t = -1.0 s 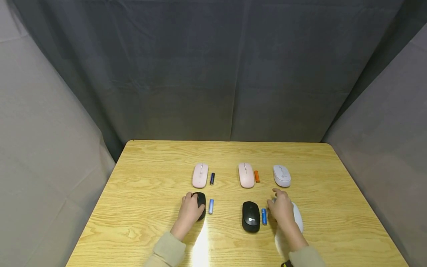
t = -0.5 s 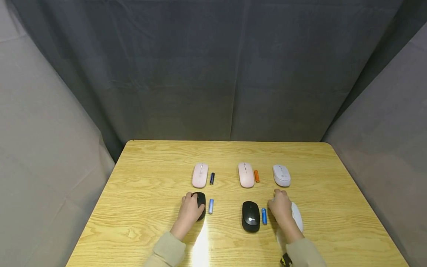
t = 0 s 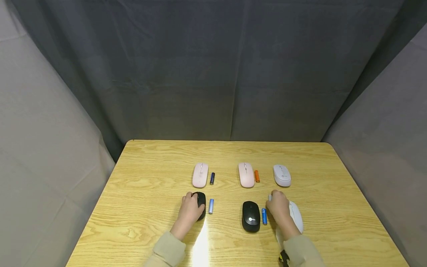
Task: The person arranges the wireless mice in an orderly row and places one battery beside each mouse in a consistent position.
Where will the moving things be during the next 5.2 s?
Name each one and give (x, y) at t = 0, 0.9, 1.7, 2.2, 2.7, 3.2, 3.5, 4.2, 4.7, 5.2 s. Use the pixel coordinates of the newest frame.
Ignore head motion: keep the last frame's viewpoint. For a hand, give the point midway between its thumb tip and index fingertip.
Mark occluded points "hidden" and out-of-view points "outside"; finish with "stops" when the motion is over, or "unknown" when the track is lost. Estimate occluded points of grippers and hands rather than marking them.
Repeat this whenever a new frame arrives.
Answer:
light gray battery: (270, 198) (274, 185) (296, 170) (294, 174) (293, 177) (293, 177) (293, 177) (294, 179) stops
right hand: (276, 198) (280, 182) (300, 168) (298, 173) (298, 176) (297, 176) (298, 176) (298, 164) (285, 185) (281, 199)

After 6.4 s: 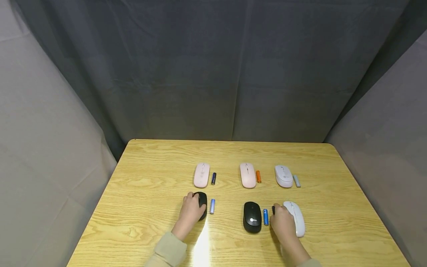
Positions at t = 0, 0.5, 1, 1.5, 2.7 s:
black battery with blue tip: (274, 211) (288, 198) (308, 203) (308, 211) (306, 213)
right hand: (279, 208) (292, 195) (311, 199) (313, 208) (310, 211)

